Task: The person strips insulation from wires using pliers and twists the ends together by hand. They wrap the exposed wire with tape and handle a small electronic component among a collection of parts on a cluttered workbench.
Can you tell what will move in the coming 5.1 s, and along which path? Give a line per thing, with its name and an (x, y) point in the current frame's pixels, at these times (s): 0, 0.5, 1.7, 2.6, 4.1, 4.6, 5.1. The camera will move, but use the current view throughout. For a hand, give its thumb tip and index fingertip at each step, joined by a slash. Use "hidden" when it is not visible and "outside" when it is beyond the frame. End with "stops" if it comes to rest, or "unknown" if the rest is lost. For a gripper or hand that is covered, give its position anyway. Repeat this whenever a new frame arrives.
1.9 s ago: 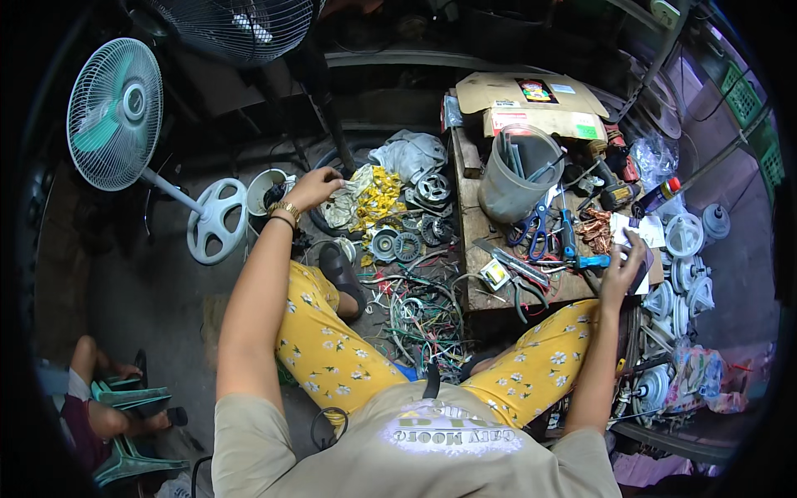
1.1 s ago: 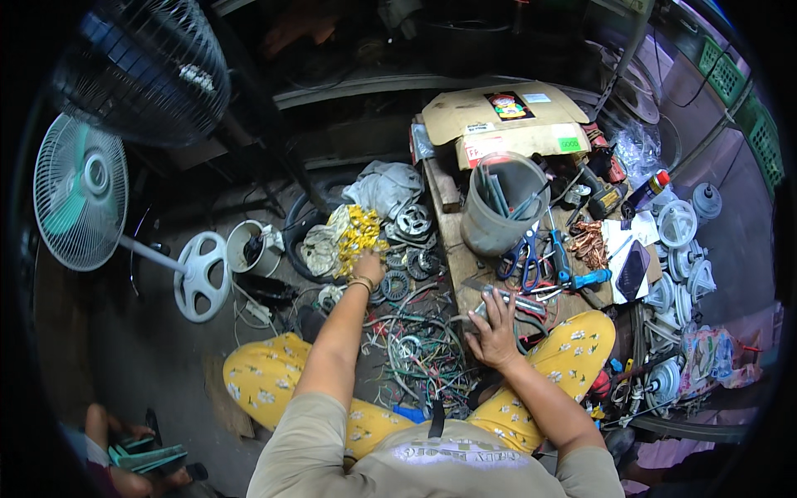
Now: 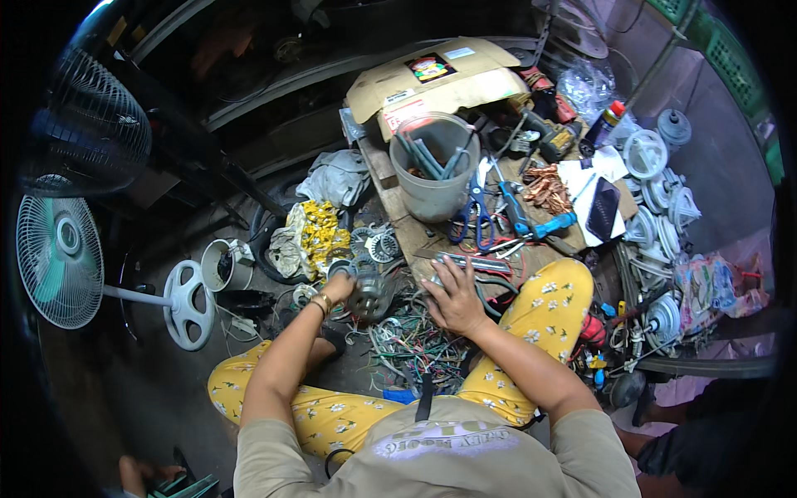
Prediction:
blue-handled scissors: (473, 217) (474, 210) (372, 347) (353, 330) (475, 235) stops
round metal fan motor: (369, 299) (362, 303) (367, 301) (368, 304) (354, 315) stops
green wire: hidden hidden hidden hidden (393, 326) (414, 291) (351, 330)
red wire: hidden hidden hidden hidden (405, 318) (410, 273) (373, 324)
left hand: (356, 276)/(355, 282) (340, 298)/(336, 295) (344, 289)/(344, 296) (341, 300)/(345, 305) (340, 286)/(349, 280) (427, 331)/(429, 308) (294, 275)/(307, 274)
right hand: (433, 300)/(428, 279) (471, 222)/(486, 204) (366, 339)/(366, 346) (350, 323)/(349, 329) (414, 357)/(408, 354) (445, 324)/(437, 324) (408, 364)/(404, 367)

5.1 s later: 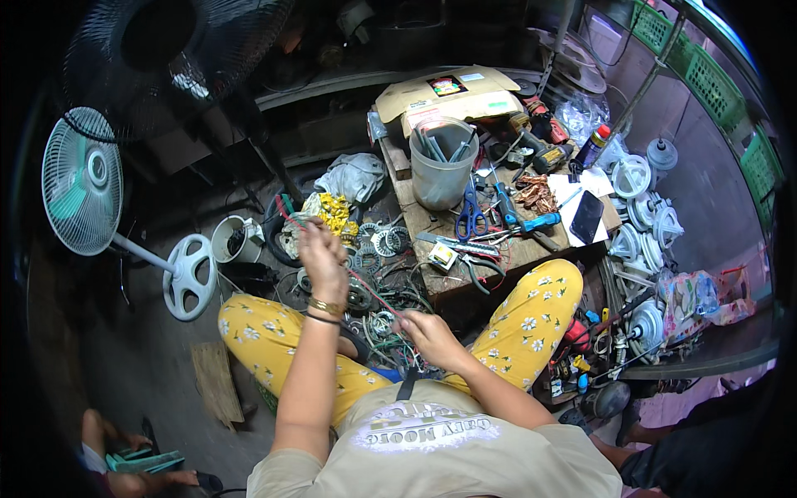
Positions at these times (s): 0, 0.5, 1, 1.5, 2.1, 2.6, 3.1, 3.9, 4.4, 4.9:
red utility knife: (461, 245) (461, 245) (461, 245) (461, 245) (461, 245) (461, 245) (461, 245) (461, 245) (447, 239) (413, 298)
green wire: (355, 280) (337, 200) (433, 223) (458, 199) (457, 206) (498, 154) (383, 208) (389, 233) (402, 234) (417, 272)
red wire: (371, 293) (343, 182) (438, 218) (477, 187) (442, 220) (437, 214) (421, 222) stops
left hand: (314, 225)/(326, 225) (335, 204)/(341, 204) (405, 245)/(404, 248) (407, 231)/(403, 232) (408, 258)/(408, 251) (413, 237)/(401, 213) (379, 249)/(387, 246) (370, 268)/(376, 269) (386, 271)/(388, 272) (393, 296)/(394, 293)
right hand: (402, 320)/(398, 326) (431, 303)/(423, 299) (432, 219)/(425, 220) (513, 157)/(509, 157) (490, 166)/(495, 169) (497, 146)/(498, 151) (482, 193)/(484, 191) (462, 242)/(460, 228) (452, 242)/(446, 230) (404, 296)/(398, 283)

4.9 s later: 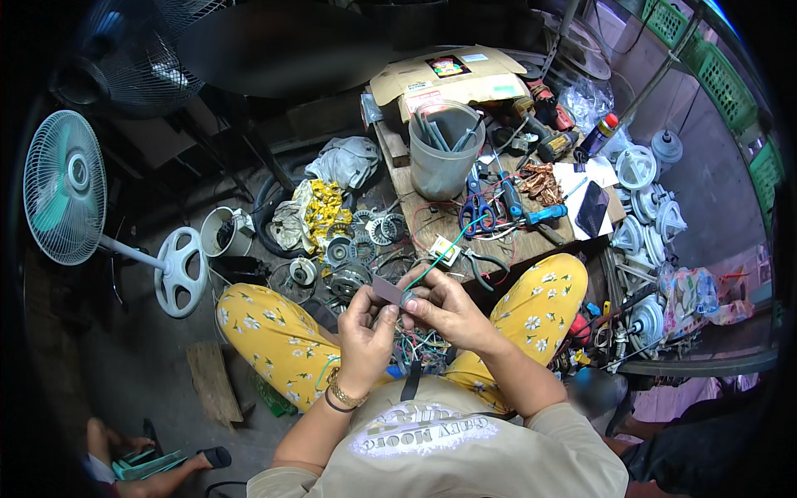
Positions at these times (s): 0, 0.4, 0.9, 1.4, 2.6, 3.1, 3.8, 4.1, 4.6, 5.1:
red utility knife: (417, 306) (417, 311) (420, 314) (428, 308) (433, 308) (437, 307) (456, 294) (501, 269) (452, 287) (470, 310)
green wire: (421, 276) (422, 282) (420, 288) (417, 297) (424, 295) (425, 299) (423, 310) (398, 306) (424, 308) (428, 302)
left hand: (395, 303)/(396, 300) (395, 313)/(396, 308) (394, 322)/(393, 322) (399, 328)/(399, 328) (401, 328)/(398, 329) (400, 333)/(398, 335) (399, 345)/(397, 347) (376, 345)/(373, 346) (398, 332)/(398, 309) (407, 315)/(405, 317)
right hand: (406, 304)/(400, 288) (408, 308)/(403, 295) (410, 310)/(405, 298) (419, 302)/(414, 292) (425, 304)/(419, 294) (430, 301)/(423, 292) (449, 279)/(445, 274) (495, 243)/(486, 232) (443, 274)/(436, 273) (464, 283)/(442, 281)

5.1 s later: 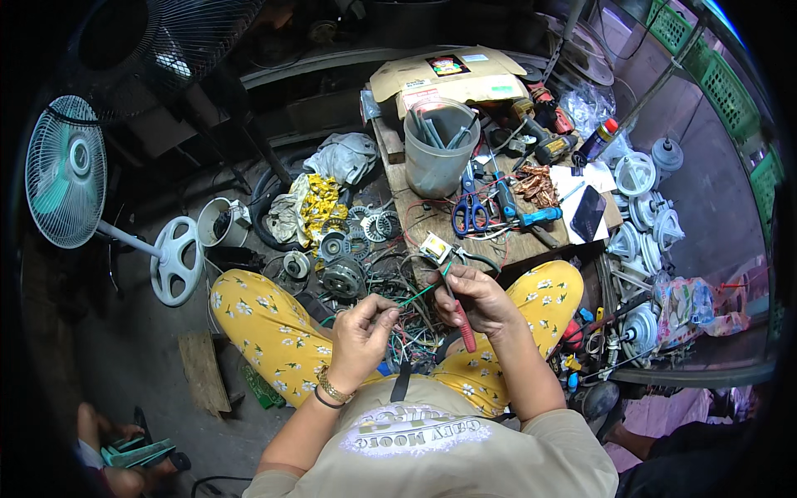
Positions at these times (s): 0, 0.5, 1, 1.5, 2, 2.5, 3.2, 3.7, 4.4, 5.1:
red utility knife: (456, 308) (426, 302) (426, 307) (428, 300) (452, 289) (428, 306) (464, 283) (437, 296) (428, 304) (428, 306)
left hand: (392, 310)/(390, 312) (395, 314)/(394, 319) (397, 323)/(395, 326) (396, 328)/(394, 333) (390, 327)/(393, 332) (396, 331)/(398, 336) (394, 346)/(394, 349) (392, 335)/(397, 340) (408, 307)/(411, 302) (405, 321)/(406, 320)
right hand: (450, 279)/(428, 277) (418, 297)/(415, 284) (419, 300)/(414, 289) (419, 292)/(415, 285) (441, 282)/(436, 264) (419, 301)/(414, 291) (454, 260)/(452, 251) (431, 294)/(425, 278) (421, 301)/(417, 291) (422, 301)/(418, 293)

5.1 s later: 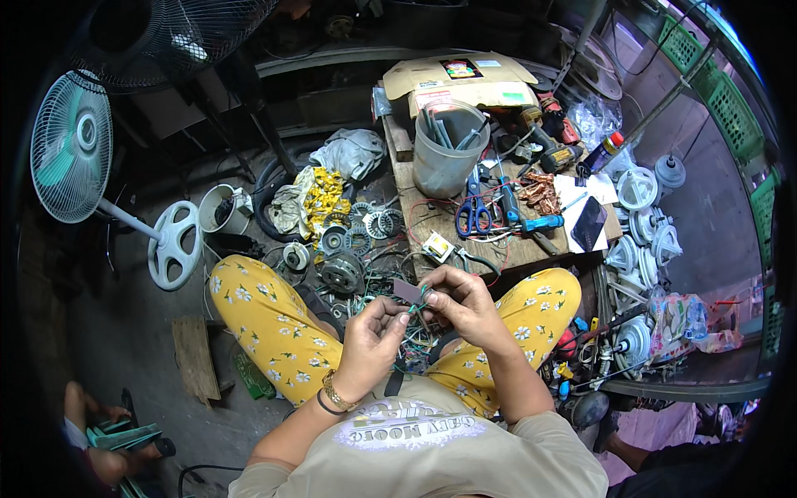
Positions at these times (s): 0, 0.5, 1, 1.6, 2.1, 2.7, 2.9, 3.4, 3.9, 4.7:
red utility knife: (431, 303) (459, 280) (460, 288) (466, 288) (453, 295) (454, 295) (455, 293) (448, 297) stops
green wire: (415, 306) (414, 299) (421, 294) (424, 295) (419, 284) (420, 282) (421, 283) (423, 282) (422, 288) (417, 283)
left hand: (407, 316)/(408, 315) (400, 310)/(402, 310) (415, 303)/(412, 296) (415, 300)/(412, 296) (415, 289)/(412, 284) (414, 289)/(415, 285) (416, 289)/(416, 285) (416, 289)/(415, 285) (412, 290)/(411, 288) (408, 282)/(408, 284)
right hand: (426, 297)/(421, 289) (443, 285)/(442, 269) (428, 286)/(430, 284) (432, 293)/(431, 288) (427, 281)/(423, 280) (427, 283)/(429, 275) (427, 281)/(425, 273) (420, 285)/(422, 283) stops

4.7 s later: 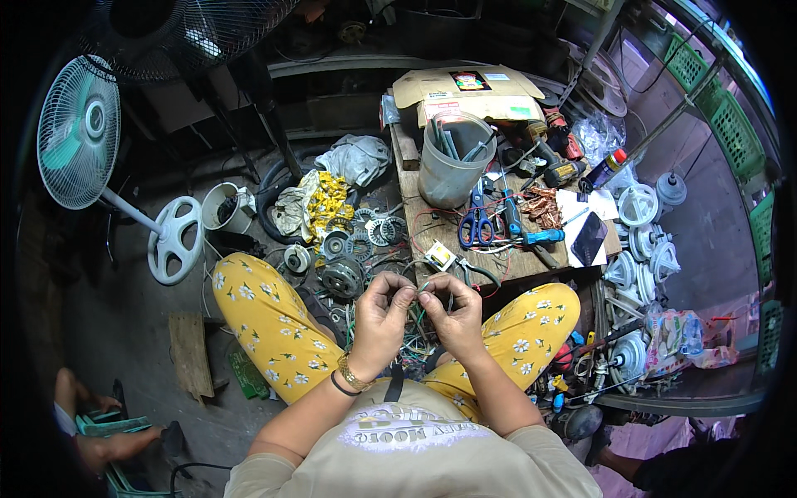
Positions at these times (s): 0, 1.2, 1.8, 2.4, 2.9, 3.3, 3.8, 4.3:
red utility knife: (448, 306) (448, 305) (451, 303) (460, 299) (435, 316) (443, 267) (418, 280) (459, 254)
green wire: (420, 290) (418, 290) (419, 290) (407, 292) (391, 306) (395, 235) (424, 233) (426, 242)
left hand: (411, 288)/(411, 290) (411, 287)/(413, 289) (408, 284)/(412, 281) (336, 239)/(346, 252) (303, 235)/(316, 257) (294, 205)/(309, 214) (318, 219)/(338, 222) (387, 273)/(387, 267)
right hand: (419, 297)/(426, 293) (422, 293)/(426, 289) (429, 288)/(432, 286) (480, 264)/(474, 265) (440, 315)/(433, 304) (432, 287)/(417, 259) (413, 242)/(394, 241) (466, 208)/(452, 210)

